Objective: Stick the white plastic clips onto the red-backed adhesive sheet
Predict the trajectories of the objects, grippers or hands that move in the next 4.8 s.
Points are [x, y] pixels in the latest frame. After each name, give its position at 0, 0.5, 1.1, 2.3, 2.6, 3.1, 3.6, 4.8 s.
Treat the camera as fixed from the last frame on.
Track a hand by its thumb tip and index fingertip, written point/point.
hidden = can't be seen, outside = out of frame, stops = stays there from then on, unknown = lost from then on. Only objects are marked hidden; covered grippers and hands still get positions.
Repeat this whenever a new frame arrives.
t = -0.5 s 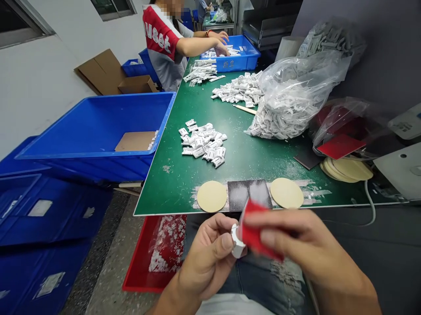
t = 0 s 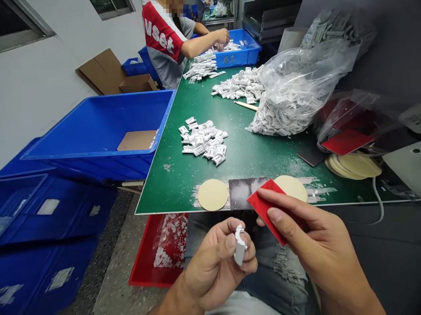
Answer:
white plastic clip: [240, 245] [247, 258] [237, 227] [237, 227] [233, 225] [234, 225] [236, 228] [234, 231]
red-backed square sheet: [271, 210] [277, 243] [266, 246] [253, 227] [250, 223] [265, 224] [274, 205] [265, 256]
left hand: [239, 238]/[240, 231] [243, 244]/[241, 243] [237, 234]/[224, 219] [239, 241]/[203, 230] [235, 242]/[203, 241] [230, 228]/[233, 230] [231, 230]/[220, 219] [235, 236]/[219, 223]
right hand: [265, 208]/[257, 193] [264, 214]/[253, 202] [261, 225]/[251, 214] outside/[232, 272] [252, 224]/[247, 203] [258, 218]/[251, 200] [268, 209]/[266, 190] [256, 232]/[250, 213]

